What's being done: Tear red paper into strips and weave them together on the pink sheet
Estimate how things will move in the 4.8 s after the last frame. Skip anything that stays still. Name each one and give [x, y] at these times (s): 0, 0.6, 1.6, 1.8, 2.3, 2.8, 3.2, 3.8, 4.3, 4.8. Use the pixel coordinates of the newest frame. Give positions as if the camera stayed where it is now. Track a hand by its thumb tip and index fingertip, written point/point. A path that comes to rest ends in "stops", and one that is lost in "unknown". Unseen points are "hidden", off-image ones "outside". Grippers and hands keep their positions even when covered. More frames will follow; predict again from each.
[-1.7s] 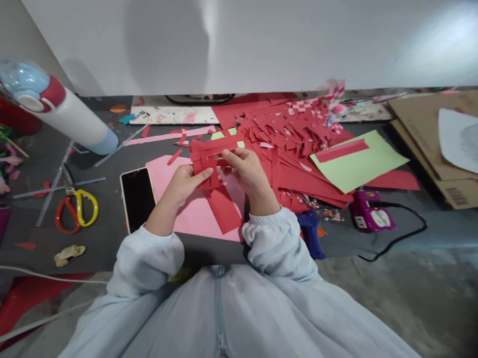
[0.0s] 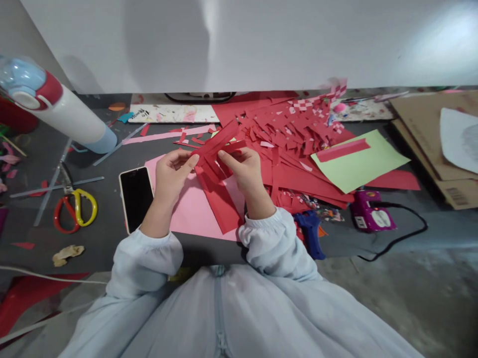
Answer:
woven red paper strips: [211, 157] [213, 161] [213, 162] [213, 162] [218, 166] [212, 165] stops
left hand: [203, 155]/[195, 156] [210, 160]/[199, 163] [211, 161]/[201, 160] [211, 162]/[202, 163] [214, 168]/[205, 170] [199, 164]/[196, 165] [199, 160]/[194, 162] [208, 162]/[205, 161] [208, 162]/[205, 160] [210, 169]/[204, 160]
right hand: [217, 151]/[220, 156] [210, 162]/[216, 170] [210, 160]/[217, 169] [209, 162]/[210, 163] [227, 145]/[233, 152] [223, 157]/[229, 156] [216, 158]/[221, 164] [216, 156]/[220, 163] [214, 158]/[219, 163] [212, 167]/[218, 159]

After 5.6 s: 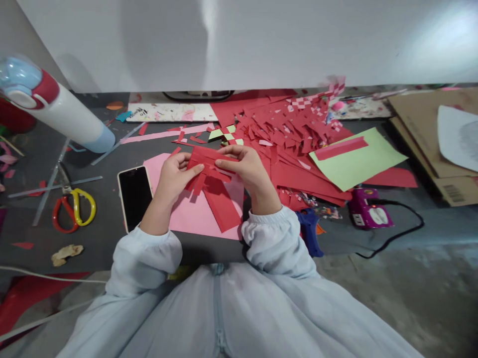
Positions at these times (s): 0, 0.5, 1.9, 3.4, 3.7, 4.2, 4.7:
woven red paper strips: [208, 164] [207, 162] [211, 159] [210, 153] stops
left hand: [208, 166]/[200, 160] [204, 157]/[203, 163] [208, 162]/[208, 164] [213, 162]/[215, 167] [211, 161]/[211, 168] [211, 160]/[211, 167] [206, 156]/[207, 173]
right hand: [213, 164]/[217, 156] [213, 161]/[217, 155] [232, 138]/[226, 151] [214, 152]/[226, 164] [214, 152]/[224, 162] [214, 152]/[223, 161] [217, 149]/[225, 160]

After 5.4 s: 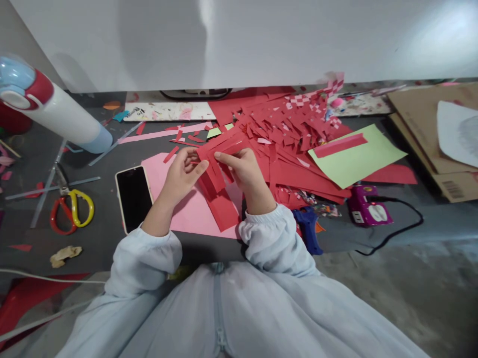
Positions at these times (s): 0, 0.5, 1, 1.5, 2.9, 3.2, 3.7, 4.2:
woven red paper strips: [214, 158] [213, 160] [213, 160] [217, 163] [213, 169] [215, 170] [211, 172] [211, 172]
left hand: [210, 162]/[202, 157] [211, 176]/[196, 161] [207, 162]/[199, 160] [210, 162]/[202, 167] [211, 165]/[209, 168] [211, 164]/[209, 167] [205, 159]/[206, 163] [198, 150]/[204, 157]
right hand: [212, 154]/[218, 158] [212, 161]/[211, 158] [211, 160]/[210, 158] [214, 151]/[219, 155] [211, 155]/[219, 158] [211, 156]/[222, 159] [203, 163]/[216, 164] [205, 162]/[217, 165]

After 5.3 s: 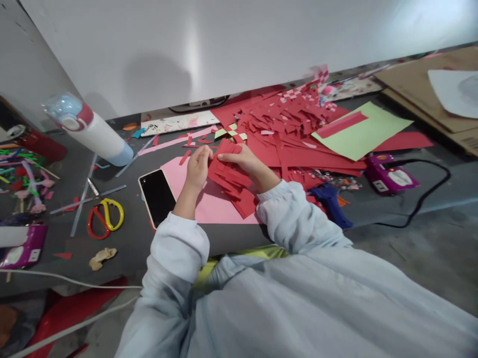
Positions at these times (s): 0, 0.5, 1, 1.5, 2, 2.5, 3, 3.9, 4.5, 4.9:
woven red paper strips: [226, 166] [224, 153] [214, 148] stops
left hand: [209, 142]/[209, 160] [221, 152]/[216, 158] [208, 147]/[205, 153] [211, 149]/[207, 154] [210, 149]/[205, 152] [212, 150]/[207, 154] [211, 152]/[207, 155] [215, 151]/[211, 160] [215, 153]/[211, 162] [216, 153]/[211, 165]
right hand: [215, 157]/[220, 156] [221, 140]/[228, 150] [216, 153]/[219, 157] [217, 154]/[221, 159] [214, 154]/[218, 161] [213, 162]/[218, 165] [213, 159]/[218, 167] [215, 153]/[216, 158] [214, 155]/[217, 160] [213, 157]/[219, 163]

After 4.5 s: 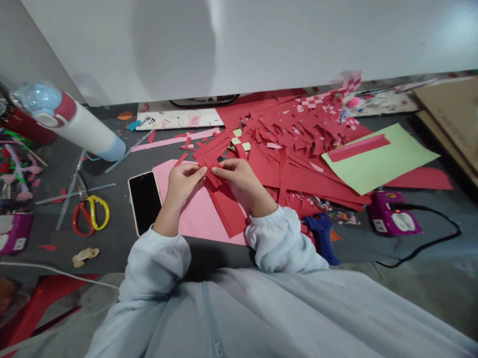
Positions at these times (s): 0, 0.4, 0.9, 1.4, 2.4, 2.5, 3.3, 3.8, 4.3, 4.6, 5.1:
woven red paper strips: [211, 161] [210, 162] [210, 161] [209, 162] [214, 166] [214, 167] [217, 171] [219, 170] [219, 171] [216, 169] [219, 173]
left hand: [211, 168]/[205, 175] [212, 167]/[205, 178] [209, 168]/[205, 176] [209, 167]/[205, 171] [216, 171]/[211, 170] [216, 171]/[211, 170] [202, 155]/[203, 164] [214, 163]/[207, 172] [214, 167]/[209, 178] [208, 162]/[205, 172] [195, 155]/[203, 176]
right hand: [209, 170]/[212, 173] [208, 171]/[214, 177] [211, 167]/[211, 170] [209, 171]/[212, 175] [212, 165]/[213, 168] [212, 166]/[215, 169] [216, 160]/[222, 161] [218, 157]/[224, 161] [217, 157]/[221, 162] [212, 162]/[220, 172] [220, 169]/[215, 165]

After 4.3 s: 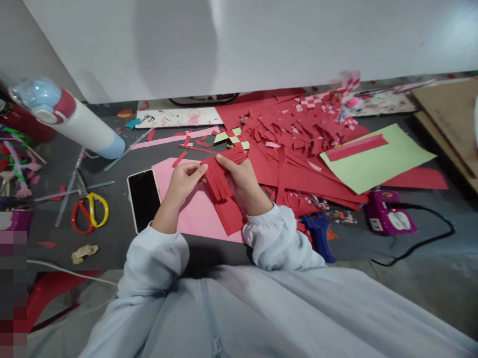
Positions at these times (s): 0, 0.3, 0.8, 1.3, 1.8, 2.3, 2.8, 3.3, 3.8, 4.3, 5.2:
woven red paper strips: [217, 169] [215, 167] [217, 171] [209, 153] [208, 154] [211, 156] stops
left hand: [212, 165]/[207, 177] [207, 160]/[204, 170] [194, 153]/[201, 174] [204, 159]/[201, 165] [211, 163]/[208, 165] [208, 163]/[205, 166] [208, 164]/[204, 167] [210, 167]/[204, 170] [211, 168]/[205, 174] [217, 170]/[214, 170] [203, 165]/[197, 160]
right hand: [216, 155]/[220, 160] [211, 160]/[219, 170] [218, 167]/[213, 163] [236, 144]/[228, 147] [213, 162]/[214, 165] [214, 158]/[223, 171] [211, 161]/[219, 167] [211, 163]/[214, 163] [209, 165]/[211, 164] [219, 155]/[224, 159] [214, 159]/[221, 164]

